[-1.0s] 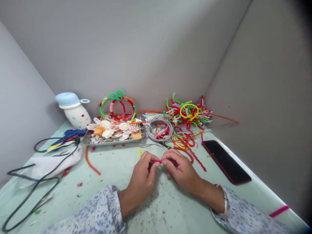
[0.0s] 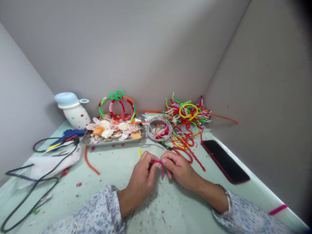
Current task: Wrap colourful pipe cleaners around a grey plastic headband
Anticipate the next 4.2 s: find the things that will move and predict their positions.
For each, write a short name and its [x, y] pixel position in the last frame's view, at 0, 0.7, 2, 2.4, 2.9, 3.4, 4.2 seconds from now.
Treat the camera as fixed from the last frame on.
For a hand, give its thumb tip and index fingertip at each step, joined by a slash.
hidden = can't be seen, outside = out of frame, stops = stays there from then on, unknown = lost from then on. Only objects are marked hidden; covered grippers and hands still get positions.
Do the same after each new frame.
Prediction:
partly wrapped grey headband: [163, 161] [162, 154] [162, 158] [162, 160] stops
left hand: [158, 163]/[160, 166] [154, 157]/[157, 157] [157, 160]/[160, 163] stops
right hand: [163, 159]/[163, 166] [167, 157]/[165, 156] [165, 162]/[160, 158] [163, 163]/[159, 160] [163, 162]/[160, 159] [161, 163]/[160, 160] [162, 159]/[164, 165]

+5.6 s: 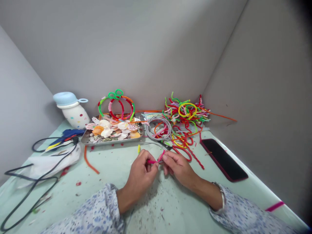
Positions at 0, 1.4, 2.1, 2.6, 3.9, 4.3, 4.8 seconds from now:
right hand: [163, 156]/[163, 166] [160, 161]/[160, 161] [164, 161]/[160, 161] [163, 160]/[159, 157] [161, 163]/[159, 164] [161, 161]/[159, 162] [161, 161]/[161, 166]

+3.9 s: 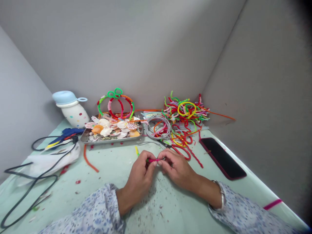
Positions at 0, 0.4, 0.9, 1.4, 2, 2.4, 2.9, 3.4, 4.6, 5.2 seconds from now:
left hand: [155, 161]/[156, 162] [155, 161]/[156, 160] [155, 161]/[157, 162] [155, 161]/[157, 161] [153, 157]/[157, 156] [153, 157]/[157, 158] [152, 156]/[156, 161] [154, 158]/[158, 163] stops
right hand: [161, 161]/[159, 162] [160, 159]/[158, 161] [160, 159]/[160, 164] [160, 159]/[164, 169] [165, 157]/[161, 153] [164, 158]/[162, 156] [160, 163]/[157, 161] [161, 163]/[156, 162] [162, 158]/[160, 160] [162, 158]/[161, 160]

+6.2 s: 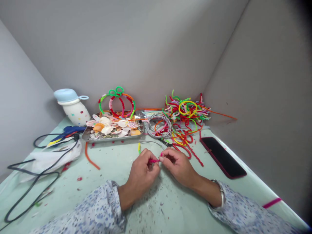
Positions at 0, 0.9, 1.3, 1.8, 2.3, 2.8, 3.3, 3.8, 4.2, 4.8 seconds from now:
left hand: [156, 164]/[156, 165] [155, 160]/[155, 163] [156, 158]/[157, 159] [156, 158]/[157, 159] [156, 157]/[157, 159] [156, 157]/[157, 159] [156, 158]/[157, 160] stops

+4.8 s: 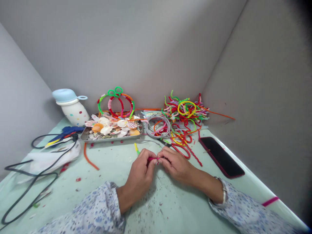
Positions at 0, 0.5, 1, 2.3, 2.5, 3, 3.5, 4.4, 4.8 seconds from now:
left hand: [155, 159]/[158, 161] [155, 159]/[158, 161] [154, 158]/[157, 159] [152, 155]/[155, 157] [152, 155]/[155, 157] [152, 156]/[156, 158] [153, 156]/[157, 159] [155, 159]/[159, 161] [155, 160]/[156, 154]
right hand: [161, 159]/[159, 163] [160, 160]/[160, 164] [160, 159]/[159, 163] [156, 162]/[154, 160] [157, 160]/[156, 163] [157, 161]/[157, 166] [162, 160]/[156, 157] [162, 160]/[158, 158] [162, 160]/[158, 160]

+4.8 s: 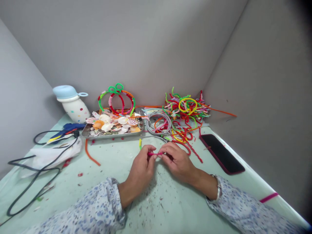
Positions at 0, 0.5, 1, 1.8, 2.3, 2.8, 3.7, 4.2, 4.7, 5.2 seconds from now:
left hand: [155, 155]/[157, 150] [155, 156]/[157, 152] [157, 157]/[158, 158] [156, 159]/[155, 161] [156, 158]/[154, 160] [155, 156]/[154, 158] [156, 156]/[156, 157] [156, 157]/[157, 158] [157, 158]/[157, 160] [156, 157]/[157, 157]

